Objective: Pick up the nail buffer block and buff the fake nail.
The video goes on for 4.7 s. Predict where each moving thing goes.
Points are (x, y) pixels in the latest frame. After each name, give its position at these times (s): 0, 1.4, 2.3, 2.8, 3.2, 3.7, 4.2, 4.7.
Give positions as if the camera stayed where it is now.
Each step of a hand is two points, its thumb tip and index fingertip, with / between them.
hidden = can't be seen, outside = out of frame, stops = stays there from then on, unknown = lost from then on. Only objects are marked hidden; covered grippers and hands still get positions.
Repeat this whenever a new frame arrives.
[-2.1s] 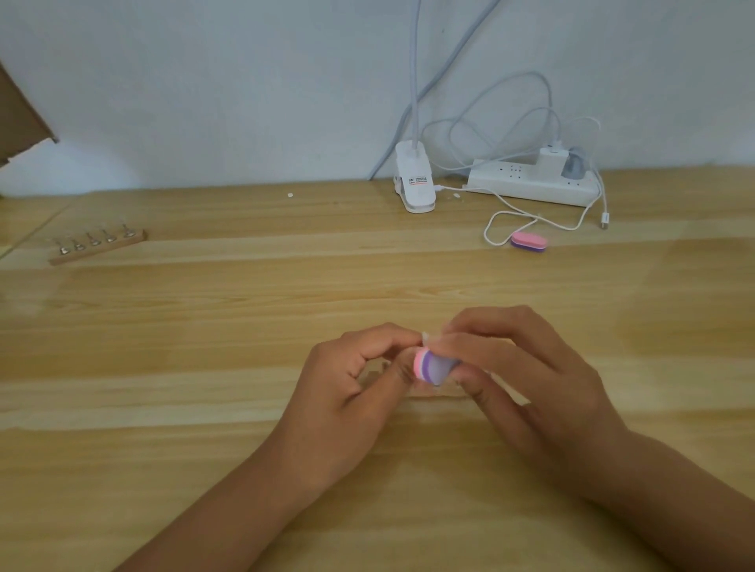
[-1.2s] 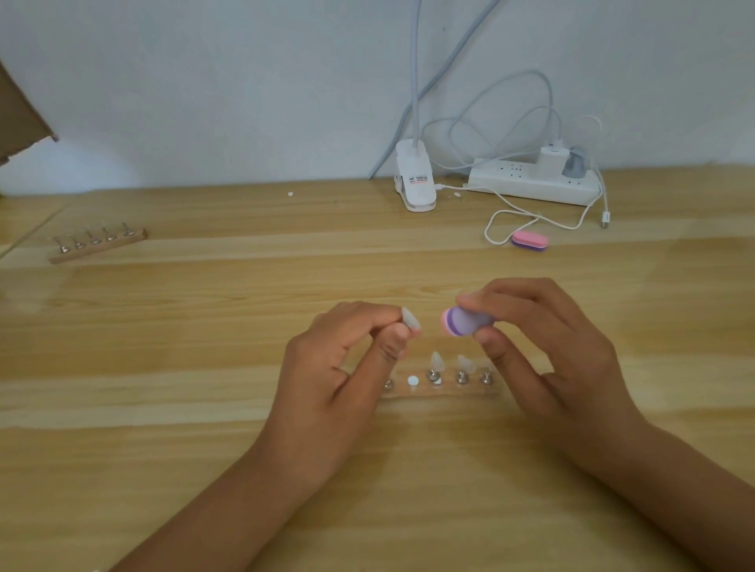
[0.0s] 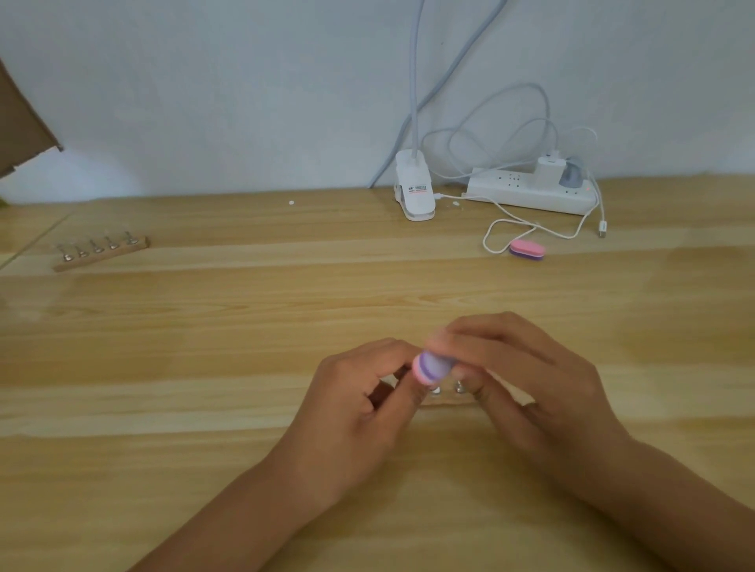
purple and pink nail buffer block: (432, 367) (456, 344) (444, 359) (438, 376) (423, 400) (456, 349) (456, 345) (450, 345)
metal holder peg with fake nail: hidden (432, 369) hidden hidden hidden (428, 373) (391, 335) (422, 380)
left hand: (443, 363)/(448, 385) (430, 369)/(448, 401) (434, 371)/(447, 398) (445, 377)/(451, 378) (447, 384)/(452, 392) (433, 379)/(443, 379) (403, 352)/(406, 336) (430, 392)/(432, 378)
right hand: (461, 356)/(437, 329) (481, 336)/(461, 314) (476, 351)/(449, 326) (472, 356)/(444, 333) (447, 407)/(416, 394) (487, 340)/(458, 318) (483, 339)/(460, 317) (475, 341)/(454, 317)

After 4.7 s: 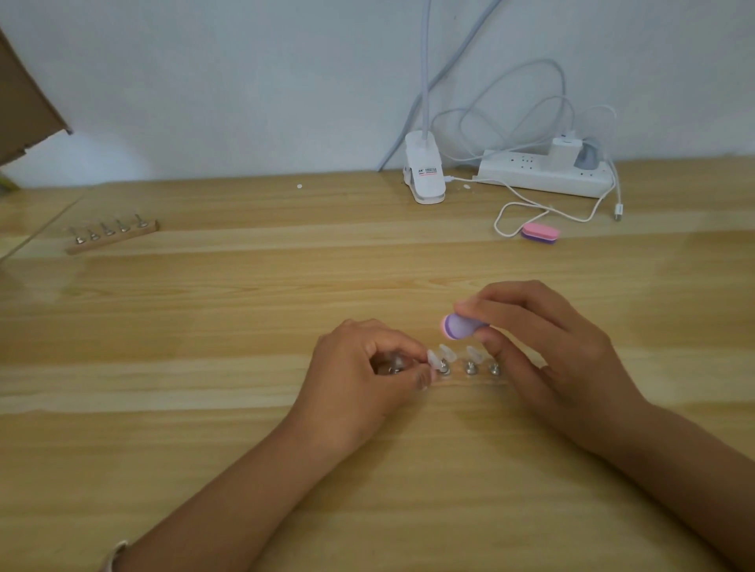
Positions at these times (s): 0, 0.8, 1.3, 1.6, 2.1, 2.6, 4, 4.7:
purple and pink nail buffer block: (461, 326) (498, 331) (481, 352) (483, 352) (483, 337) (492, 320) (436, 377) (453, 351)
metal nail holder peg: (395, 368) (395, 368) (395, 368) (395, 368) (398, 369) (427, 358) hidden (425, 348)
translucent fake nail tip: (396, 357) (396, 357) (396, 357) (396, 357) (404, 364) (433, 353) hidden (431, 342)
left hand: (440, 373)/(443, 358) (443, 392)/(429, 362) (437, 392)/(427, 365) (435, 390)/(429, 364) (404, 374)/(414, 366) (438, 364)/(448, 353) (431, 355)/(442, 351) (429, 351)/(437, 349)
right hand: (486, 322)/(465, 298) (493, 357)/(468, 338) (454, 368)/(442, 352) (455, 368)/(451, 355) (484, 345)/(455, 337) (486, 335)/(481, 300) (458, 359)/(436, 338) (474, 347)/(459, 322)

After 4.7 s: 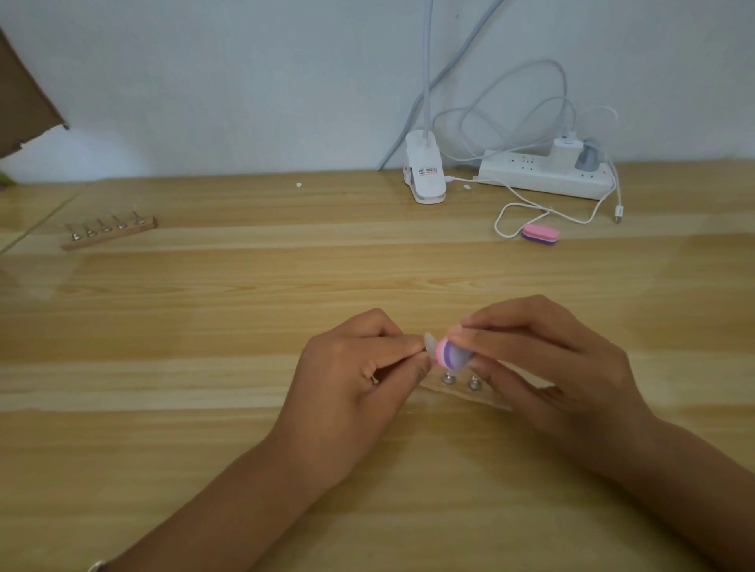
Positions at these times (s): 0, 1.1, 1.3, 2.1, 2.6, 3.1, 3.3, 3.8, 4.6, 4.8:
purple and pink nail buffer block: (453, 353) (450, 350) (477, 323) (557, 442) (540, 418) (554, 377) (553, 376) (538, 381) (556, 404) (563, 411)
metal nail holder peg: (425, 349) (427, 347) (426, 343) (426, 345) (437, 359) (452, 372) (454, 372) (454, 378) hidden hidden
translucent fake nail tip: (431, 343) hidden hidden (492, 454) (476, 415) (459, 372) (462, 370) (461, 376) stops
left hand: (429, 352)/(436, 350) (437, 354)/(451, 373) (431, 349)/(450, 357) (433, 354)/(439, 358) (445, 365)/(453, 366) (458, 379)/(476, 371) (461, 379)/(479, 375) (465, 379)/(478, 386) (468, 380)/(483, 393) (476, 380)/(486, 386)
right hand: (474, 349)/(459, 323) (483, 338)/(459, 325) (492, 324)/(478, 304) (501, 471)/(511, 465) (480, 418)/(475, 421) (474, 369)/(471, 376) (475, 367)/(475, 378) (461, 371)/(476, 369) (469, 383)/(459, 349) (470, 388)/(464, 348)

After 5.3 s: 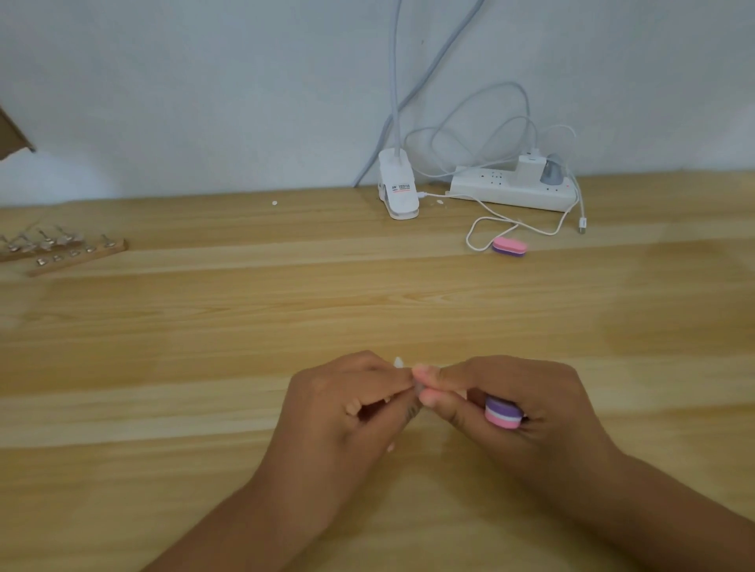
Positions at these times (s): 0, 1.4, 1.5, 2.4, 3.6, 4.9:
purple and pink nail buffer block: (504, 413) (423, 388) (413, 403) (440, 362) (457, 310) (418, 311)
metal nail holder peg: hidden hidden hidden (416, 386) (372, 337) (375, 342)
translucent fake nail tip: (418, 387) hidden hidden hidden (427, 334) (381, 340)
left hand: (437, 391)/(438, 398) (417, 393)/(426, 404) (427, 394)/(431, 402) (419, 389)/(432, 386) (370, 347)/(381, 340) (384, 344)/(389, 342)
right hand: (427, 398)/(417, 368) (441, 375)/(415, 359) (433, 384)/(407, 371) (455, 360)/(432, 337) (429, 333)/(425, 336) (380, 325)/(380, 335)

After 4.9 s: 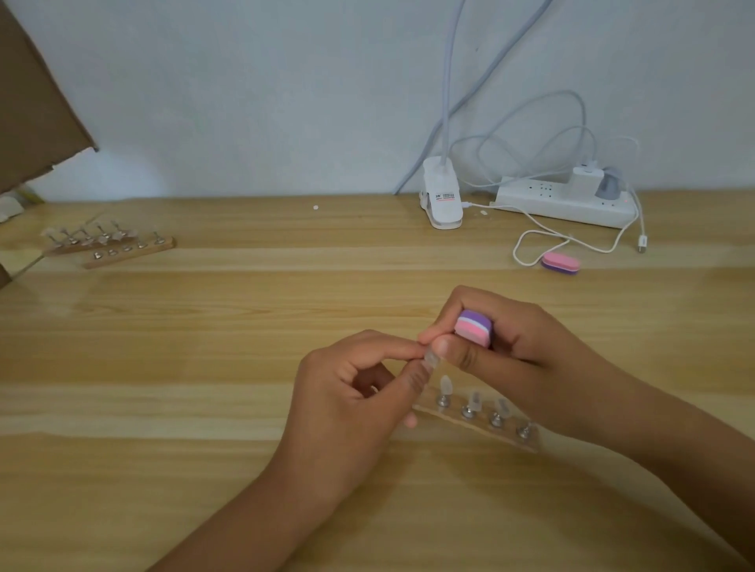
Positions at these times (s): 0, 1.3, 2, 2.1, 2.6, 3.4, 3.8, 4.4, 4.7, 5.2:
purple and pink nail buffer block: (473, 329) (432, 359) (433, 348) (431, 347) (430, 331) (424, 340) (425, 345) (418, 358) (416, 358) (433, 340)
left hand: (435, 362)/(440, 361) (422, 366)/(429, 359) (416, 368)/(430, 356) (418, 367)/(430, 358) (421, 355)/(427, 348) (414, 348)/(422, 341) (418, 354)/(427, 345) (421, 353)/(429, 353) (420, 355)/(431, 352) (439, 355)/(437, 351)
right hand: (432, 342)/(430, 352) (438, 368)/(423, 340) (446, 360)/(426, 330) (443, 361)/(422, 331) (441, 347)/(424, 315) (437, 351)/(419, 322) (439, 352)/(420, 326) (435, 360)/(415, 333) (436, 358)/(412, 333) (448, 343)/(433, 317)

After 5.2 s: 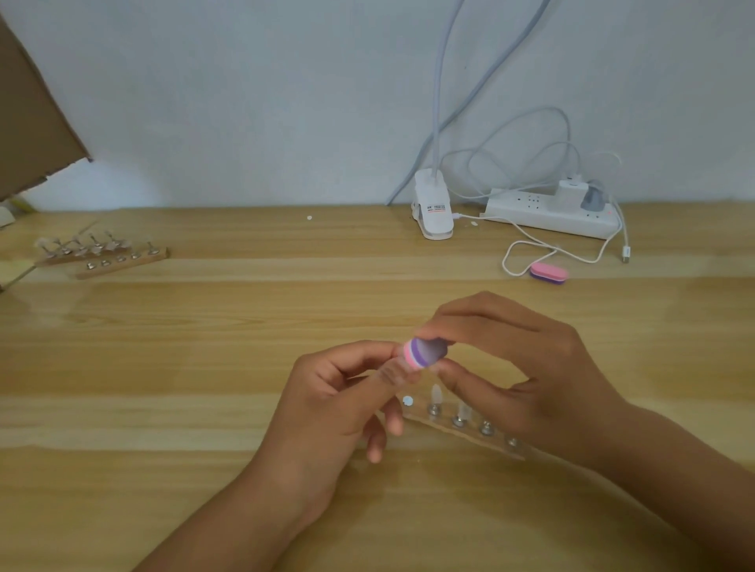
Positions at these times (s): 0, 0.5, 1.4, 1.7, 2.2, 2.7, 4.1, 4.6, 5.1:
purple and pink nail buffer block: (425, 351) (425, 350) (410, 375) (483, 284) (562, 331) (521, 365) (512, 377) stops
metal nail holder peg: hidden hidden hidden (403, 362) (412, 382) (410, 399) (412, 400) (412, 400) (408, 410)
translucent fake nail tip: hidden hidden hidden (411, 358) (421, 380) (416, 390) hidden hidden (409, 399)
left hand: (430, 366)/(428, 362) (418, 369)/(427, 366) (415, 367)/(417, 355) (412, 372)/(421, 369) (407, 384)/(417, 379) (413, 396)/(422, 398) (422, 402)/(420, 405) (421, 403)/(417, 398) (425, 428)/(427, 385)
right hand: (439, 354)/(424, 328) (440, 350)/(422, 326) (425, 368)/(409, 346) (486, 298)/(480, 276) (563, 350)/(560, 331) (529, 386)/(517, 361) (518, 391)/(500, 369) (520, 396)/(497, 372) (522, 397)/(499, 372)

